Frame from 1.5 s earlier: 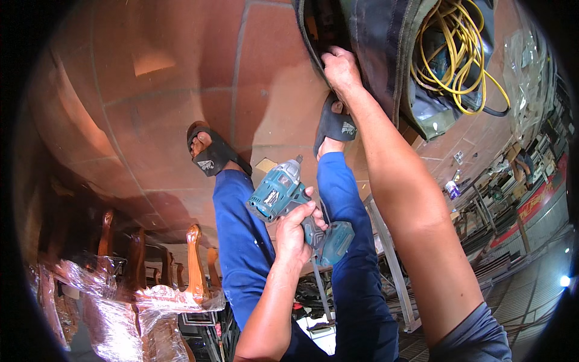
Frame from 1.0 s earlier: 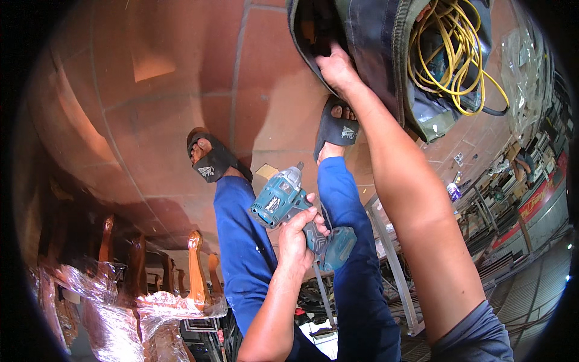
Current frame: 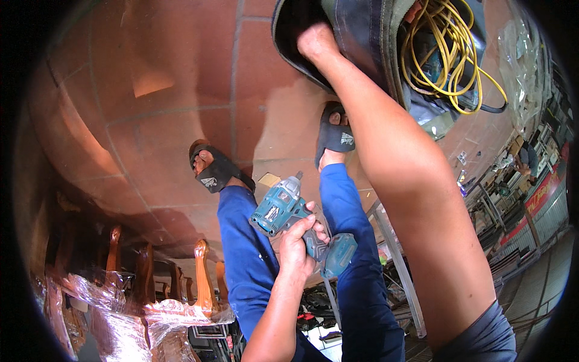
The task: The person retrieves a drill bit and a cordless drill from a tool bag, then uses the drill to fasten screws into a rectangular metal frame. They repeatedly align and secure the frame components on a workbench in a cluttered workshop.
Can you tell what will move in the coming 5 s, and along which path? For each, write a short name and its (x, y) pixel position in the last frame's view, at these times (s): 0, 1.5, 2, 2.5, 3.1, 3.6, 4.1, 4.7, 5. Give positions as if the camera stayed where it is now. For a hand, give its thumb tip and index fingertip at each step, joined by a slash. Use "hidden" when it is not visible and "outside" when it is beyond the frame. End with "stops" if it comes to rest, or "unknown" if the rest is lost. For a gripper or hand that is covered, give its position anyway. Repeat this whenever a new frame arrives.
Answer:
right hand: (295, 34)/(303, 31) (318, 53)/(331, 51) (321, 55)/(333, 50) (318, 58)/(328, 53) (307, 63)/(307, 58) (302, 43)/(311, 35) (297, 54)/(306, 45) (306, 44)/(310, 39) (298, 52)/(304, 43)

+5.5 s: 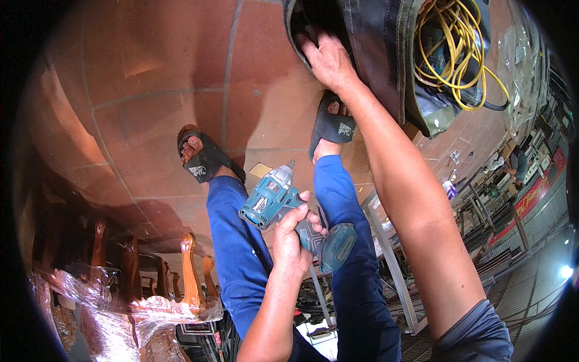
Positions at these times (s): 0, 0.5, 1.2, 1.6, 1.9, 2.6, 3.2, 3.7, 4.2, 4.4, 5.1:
long metal drill bit: hidden hidden hidden hidden hidden hidden hidden (343, 55) (333, 133) (326, 138) (331, 146)
dark canvas tool bag: (389, 54) (388, 54) (395, 48) (398, 44) (395, 50) (379, 53) (388, 56) (402, 42) stops
left hand: (302, 206)/(307, 195) (301, 206)/(306, 195) (300, 206)/(306, 196) (297, 206)/(303, 194) (300, 208)/(305, 196) (299, 207)/(302, 196) (301, 208)/(305, 196) (297, 205)/(302, 193) (297, 207)/(305, 192) (299, 213)/(313, 194) (304, 219)/(313, 201)
right hand: (299, 38)/(309, 30) (297, 36)/(306, 27) (308, 15)/(319, 10) (316, 28)/(319, 18) (312, 25)/(311, 14) (313, 37)/(315, 34) (323, 43)/(323, 40) (338, 54)/(341, 54) (333, 132)/(350, 111) (330, 134)/(345, 114) (337, 139)/(353, 119)

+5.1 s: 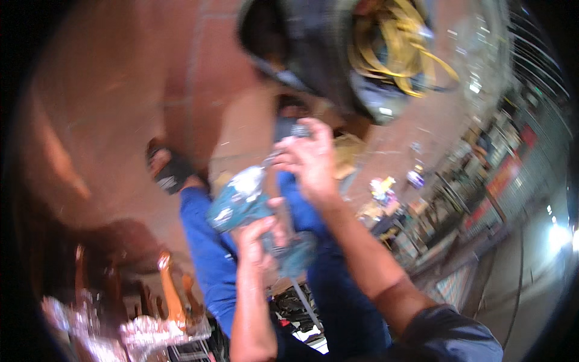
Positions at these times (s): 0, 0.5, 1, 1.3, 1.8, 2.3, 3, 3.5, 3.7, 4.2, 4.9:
teal cordless drill: (240, 199) (217, 340) hidden hidden outside outside outside outside outside outside (469, 355)
long metal drill bit: (285, 147) (336, 338) hidden hidden outside outside outside outside outside outside (504, 318)
left hand: (270, 218)/(276, 202) (254, 331)/(246, 314) unknown
right hand: (289, 139)/(304, 119) (347, 340)/(349, 299) unknown

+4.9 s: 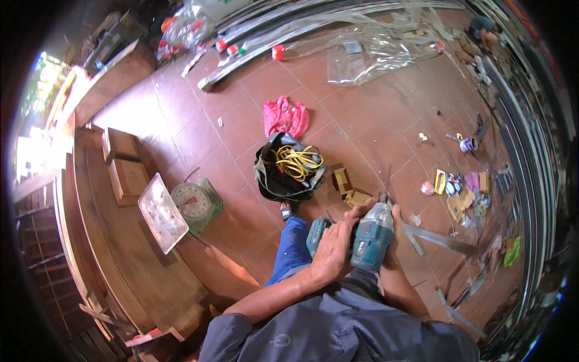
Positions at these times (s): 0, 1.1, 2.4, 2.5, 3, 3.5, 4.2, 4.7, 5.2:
teal cordless drill: (373, 237) (332, 240) (336, 234) (335, 234) (334, 233) (323, 221) (302, 188) (300, 178) (298, 188)
long metal drill bit: (387, 179) (327, 224) (327, 224) (326, 223) (327, 222) (317, 207) hidden hidden hidden
dark canvas tool bag: (289, 169) (289, 169) (286, 184) (286, 183) (288, 183) (286, 177) (285, 181) (290, 194) (279, 188)
left hand: (356, 253)/(355, 217) (302, 160)/(295, 150) (273, 171)/(263, 167) (271, 172)/(263, 168) (266, 185)/(259, 177) (267, 190)/(261, 193) (273, 175)/(276, 175) (269, 201)/(266, 199) (289, 207)/(281, 201)
right hand: (400, 203)/(369, 204) (339, 232)/(325, 229) (340, 227)/(326, 226) (339, 227)/(325, 225) (340, 226)/(325, 226) (328, 212)/(315, 216) (299, 174)/(289, 182) (295, 162)/(284, 173) (299, 172)/(289, 177)

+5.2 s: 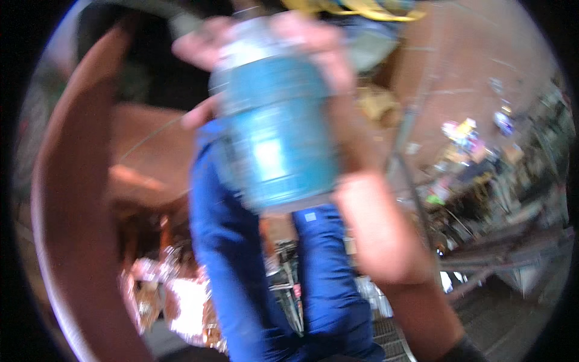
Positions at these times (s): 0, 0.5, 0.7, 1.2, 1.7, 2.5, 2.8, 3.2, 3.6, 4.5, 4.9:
teal cordless drill: (273, 118) (317, 234) (327, 254) (426, 338) outside outside (354, 360) (357, 345) (358, 330) (364, 296) (369, 285)
long metal drill bit: hidden hidden hidden hidden hidden outside (369, 355) (363, 341) (363, 327) (375, 290) (383, 284)
black drill battery pack: hidden hidden hidden outside outside outside (372, 359) (379, 337) (377, 321) (373, 290) (376, 280)
dark canvas tool bag: (181, 50) outside outside outside outside outside hidden hidden hidden hidden hidden
left hand: (212, 118)/(188, 86) (231, 176)/(242, 154) (165, 81)/(148, 61) unknown
right hand: (309, 17)/(233, 25) (337, 189)/(281, 174) (348, 213)/(306, 210) (474, 313)/(457, 324) outside outside/(380, 361) (353, 361)/(362, 354) (360, 344)/(364, 340) (363, 328)/(364, 324) (369, 294)/(369, 291) (373, 282)/(374, 281)

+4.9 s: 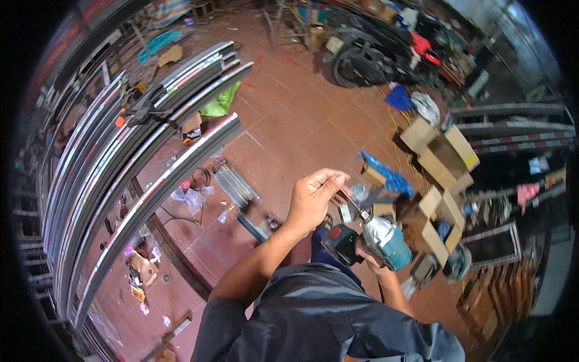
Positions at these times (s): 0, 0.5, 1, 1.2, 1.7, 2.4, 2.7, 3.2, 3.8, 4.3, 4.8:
teal cordless drill: (386, 243) (374, 123) (342, 53) (319, 47) (261, 19) (198, 15) (173, 16) (147, 31) (129, 46) (119, 58) (116, 60)
long metal drill bit: (351, 199) (330, 94) (305, 37) (282, 33) (229, 20) (176, 21) (156, 28) (134, 44) (116, 61) (107, 68) (107, 67)
black drill battery pack: (340, 244) (346, 133) (321, 65) (305, 59) (255, 28) (193, 21) (170, 21) hidden hidden hidden hidden
left hand: (341, 176)/(345, 178) (315, 72)/(322, 79) (294, 23)/(302, 28) (275, 17)/(281, 20) (228, 8)/(234, 8) (177, 14)/(181, 13) (158, 22)/(156, 27) (114, 61)/(109, 63) (111, 73)/(105, 71) stops
right hand: (354, 250)/(360, 232) (356, 136)/(354, 126) (328, 61)/(328, 57) (314, 53)/(310, 51) (258, 28)/(251, 24) (196, 20)/(191, 20) (173, 19)/(167, 21) (146, 34)/(143, 37) (127, 48)/(125, 53) (120, 56)/(115, 62) (117, 57)/(114, 63)

